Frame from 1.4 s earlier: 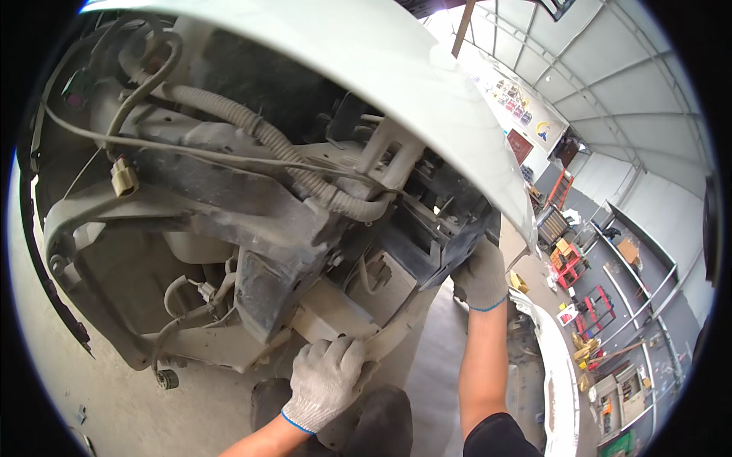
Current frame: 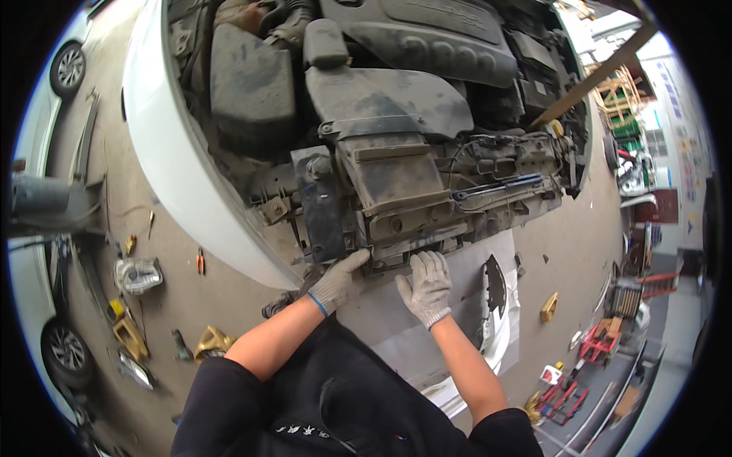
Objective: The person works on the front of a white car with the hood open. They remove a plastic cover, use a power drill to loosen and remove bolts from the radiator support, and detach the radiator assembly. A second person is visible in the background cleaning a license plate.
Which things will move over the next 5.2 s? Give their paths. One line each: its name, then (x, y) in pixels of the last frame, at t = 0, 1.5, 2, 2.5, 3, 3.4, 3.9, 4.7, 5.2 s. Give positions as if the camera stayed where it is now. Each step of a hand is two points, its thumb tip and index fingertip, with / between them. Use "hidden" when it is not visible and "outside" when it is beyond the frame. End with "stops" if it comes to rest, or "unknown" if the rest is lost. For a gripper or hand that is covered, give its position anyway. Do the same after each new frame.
left hand: (366, 254)/(378, 249) (360, 249)/(371, 246) (346, 250)/(358, 247) (322, 253)/(333, 252) (365, 256)/(346, 234) (363, 219)/(340, 209) (358, 217)/(338, 208) stops
right hand: (401, 279)/(415, 260) (402, 266)/(413, 264) (410, 273)/(406, 257) (460, 255)/(453, 246) (444, 216)/(454, 195) (429, 201)/(430, 191) (424, 200)/(425, 190) (424, 197)/(422, 187) (423, 199)/(420, 186)

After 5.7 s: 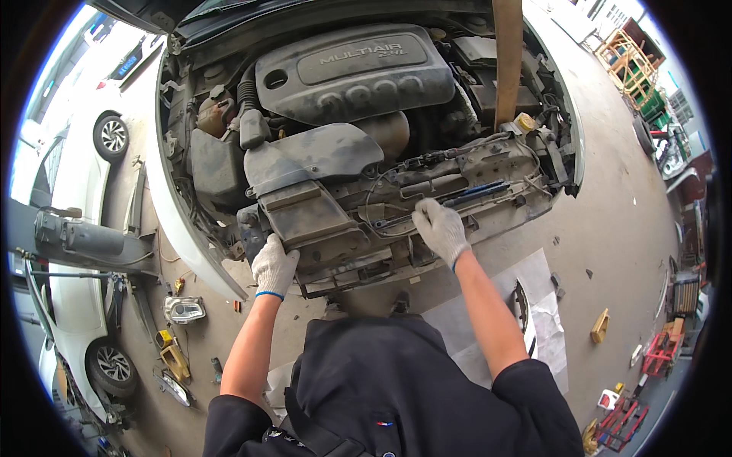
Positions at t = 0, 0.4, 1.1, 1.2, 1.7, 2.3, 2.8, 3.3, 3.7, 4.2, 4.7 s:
left hand: (293, 252)/(277, 244) (293, 381)/(286, 382) (268, 391)/(267, 391) (267, 400)/(270, 399) (287, 436)/(292, 433) (243, 424)/(249, 423) (187, 384)/(186, 380) (144, 286)/(147, 285) (166, 308)/(171, 307) (169, 233)/(175, 224) (224, 228)/(223, 222)
right hand: (415, 214)/(419, 208) (433, 204)/(435, 200) (281, 335)/(290, 340) (257, 344)/(261, 341) (270, 298)/(279, 294) (157, 326)/(163, 324) (215, 283)/(226, 283) (259, 405)/(263, 406) (274, 379)/(277, 380) (298, 399)/(297, 398) (282, 391)/(281, 392)

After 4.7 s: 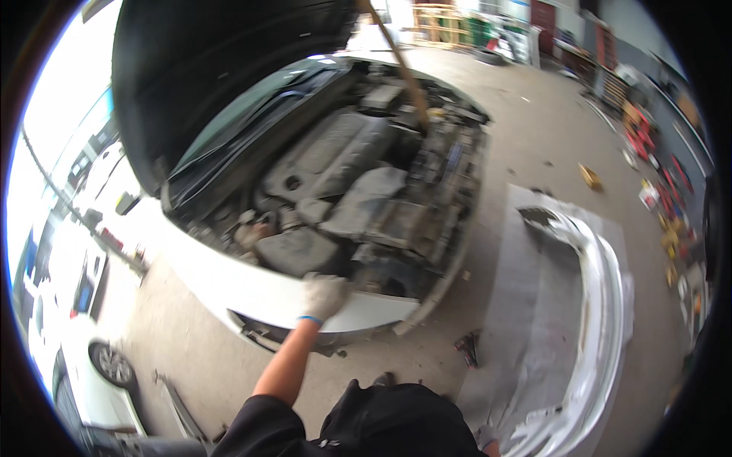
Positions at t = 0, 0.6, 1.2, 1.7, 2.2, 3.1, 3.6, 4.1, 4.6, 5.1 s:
flat metal pry tool: hidden hidden hidden hidden hidden hidden hidden hidden (493, 400) (491, 315)
left hand: (348, 287)/(340, 290) (368, 288)/(354, 297) (357, 291)/(344, 290) (396, 304)/(389, 284) (398, 297)/(406, 266) (332, 251)/(329, 217) (329, 227)/(345, 201) (350, 281)/(351, 245) (410, 315)/(393, 301) (435, 277)/(431, 255)
right hand: (479, 427)/(477, 430) (478, 413)/(475, 414) outside outside outside outside outside outside (481, 414)/(478, 416) (481, 312)/(478, 315)

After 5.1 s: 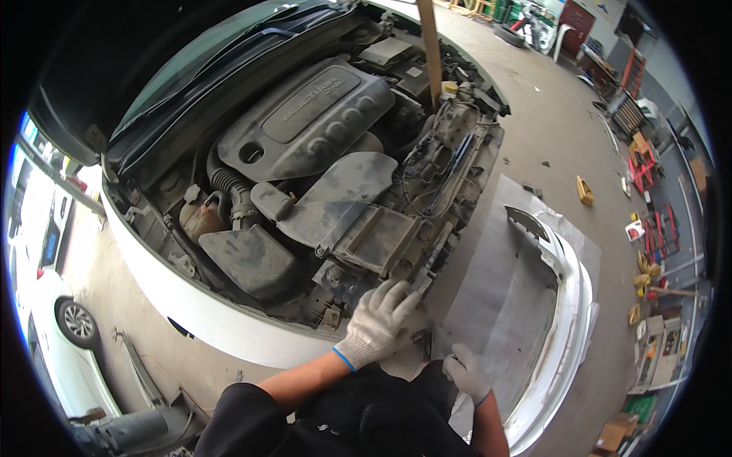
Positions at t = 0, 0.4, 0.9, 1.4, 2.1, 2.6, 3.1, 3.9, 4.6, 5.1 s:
flat metal pry tool: (459, 354) (476, 258) (482, 220) (482, 250) (470, 265) (465, 258) (459, 251) (443, 269) (456, 266) (444, 262)
left hand: (412, 325)/(414, 300) (449, 292)/(439, 287) (424, 253)/(418, 239) (379, 185)/(384, 176) (375, 185)/(377, 185) (401, 167)/(400, 146) (416, 273)/(406, 255) (408, 258)/(398, 242) stops
right hand: (451, 360)/(447, 361) (530, 261)/(501, 251) (488, 227)/(479, 234) (485, 259)/(480, 266) (479, 268)/(475, 276) (467, 262)/(464, 271) (460, 253)/(458, 261) (440, 269)/(439, 269) (451, 269)/(450, 278) (435, 265)/(439, 274)

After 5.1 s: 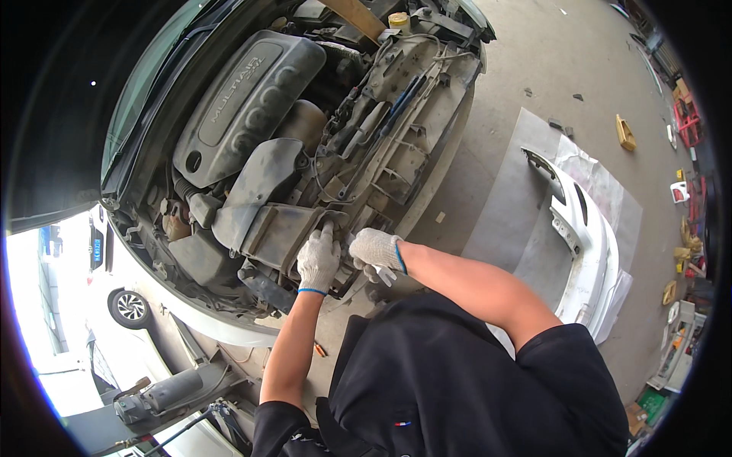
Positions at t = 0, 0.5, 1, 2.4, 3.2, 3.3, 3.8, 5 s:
flat metal pry tool: (366, 254) (373, 261) (373, 264) (371, 269) (377, 267) (378, 268) hidden (374, 276)
left hand: (336, 246)/(328, 225) (337, 245)/(328, 225) (332, 246)/(325, 224) (333, 239)/(331, 225) (335, 238)/(330, 227) (335, 235)/(330, 226) (340, 222)/(331, 232) (299, 258)/(286, 265)
right hand: (352, 258)/(358, 268) (351, 255)/(357, 263) (348, 255)/(352, 262) (347, 262)/(351, 259) (346, 253)/(349, 255) (346, 253)/(349, 253) (352, 251)/(356, 247) (342, 268)/(346, 273)

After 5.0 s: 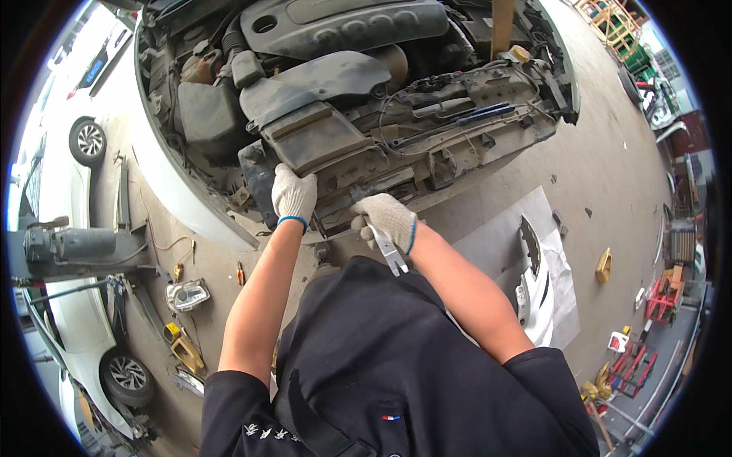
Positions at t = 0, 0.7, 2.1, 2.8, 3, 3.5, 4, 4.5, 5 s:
dusty black plastic air intake duct: (303, 105) (300, 95) (274, 74) (304, 94) (309, 100) (307, 109) stops
flat metal pry tool: (379, 234) (347, 223) (301, 206) (358, 231) (389, 217) (391, 155) (374, 123) (355, 119) (365, 125)
left hand: (310, 174)/(290, 173) (296, 165)/(286, 153) (260, 143)/(261, 137) (298, 172)/(290, 161) (301, 179)/(288, 169) (312, 184)/(293, 170) (310, 147)/(292, 163) (310, 146)/(282, 158) (295, 140)/(278, 158)
right hand: (353, 208)/(352, 215) (338, 190)/(337, 201) (301, 195)/(299, 191) (352, 202)/(346, 204) (383, 199)/(376, 200) (376, 159)/(385, 147) (346, 117)/(361, 121) (328, 125)/(352, 127) (332, 134)/(360, 129)

